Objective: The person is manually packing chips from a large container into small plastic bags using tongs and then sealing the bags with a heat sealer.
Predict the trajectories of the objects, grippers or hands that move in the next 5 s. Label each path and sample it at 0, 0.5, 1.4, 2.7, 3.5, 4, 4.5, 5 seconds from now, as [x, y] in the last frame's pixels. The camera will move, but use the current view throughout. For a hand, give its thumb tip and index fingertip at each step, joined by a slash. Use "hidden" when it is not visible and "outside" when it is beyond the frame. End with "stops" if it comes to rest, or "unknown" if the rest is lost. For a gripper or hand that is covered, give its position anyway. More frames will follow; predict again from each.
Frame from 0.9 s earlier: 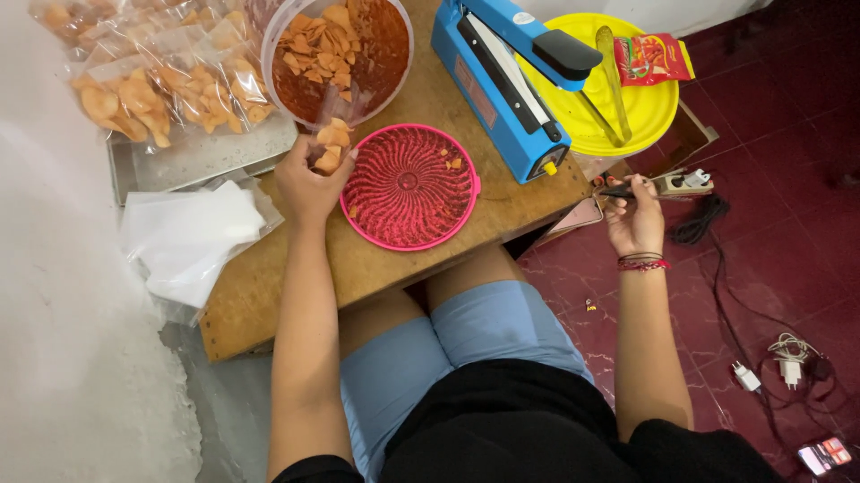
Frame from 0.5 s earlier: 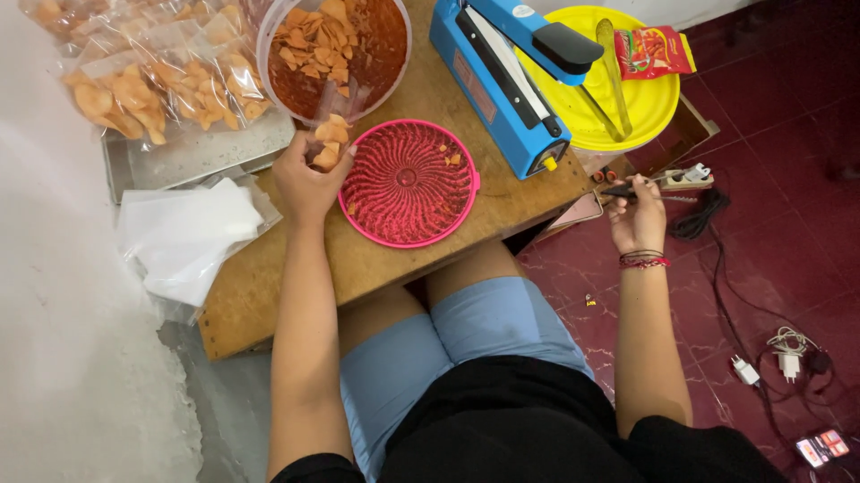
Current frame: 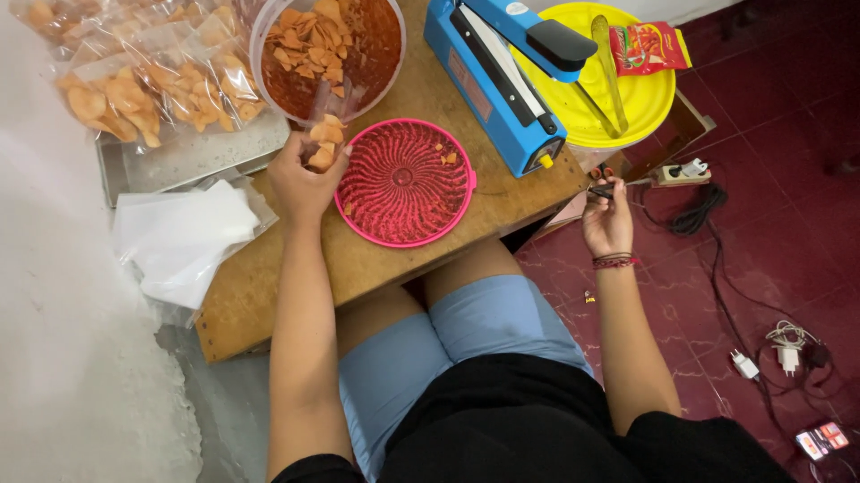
small clear plastic bag of chips: [325, 136] [326, 138] [305, 132] [311, 123] [325, 141] [322, 142] [313, 136] [309, 132]
metal tongs with black handle: [618, 197] [615, 196] [516, 155] [373, 54] [366, 56] [350, 68] outside [370, 52]
large orange chip: hidden hidden hidden [331, 40] [323, 73] [310, 90] [330, 87] [322, 87]
left hand: [349, 149]/[321, 149] [349, 151]/[323, 147] [329, 139]/[299, 141] [335, 140]/[303, 134] [353, 160]/[327, 149] [354, 162]/[325, 144] [346, 154]/[315, 145] [333, 138]/[302, 135]
right hand: [618, 180]/[610, 179] [609, 189]/[606, 190] [507, 165]/[520, 143] [384, 66]/[382, 55] [396, 22]/[396, 38] [373, 27]/[377, 43] outside [383, 55]/[398, 47]

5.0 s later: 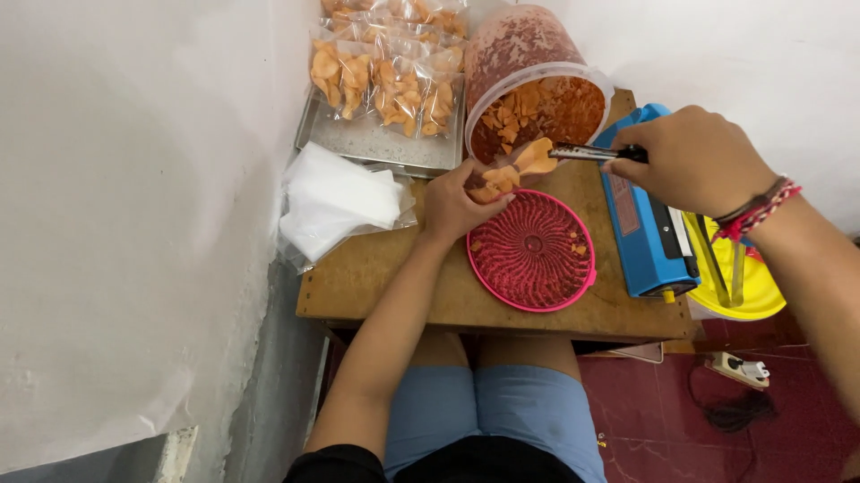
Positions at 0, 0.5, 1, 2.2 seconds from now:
small clear plastic bag of chips: [496, 182] [497, 184] [501, 190] [504, 204]
metal tongs with black handle: [597, 153] [592, 151] [579, 167] [555, 183]
large orange chip: [535, 157] [533, 161] [526, 179] [514, 202]
left hand: [512, 196]/[489, 182] [518, 205]/[490, 185] [519, 212]/[501, 186] [529, 226]/[508, 196]
right hand: [612, 162]/[619, 160] [602, 159]/[604, 168] [593, 172]/[594, 169] [577, 188]/[578, 180]

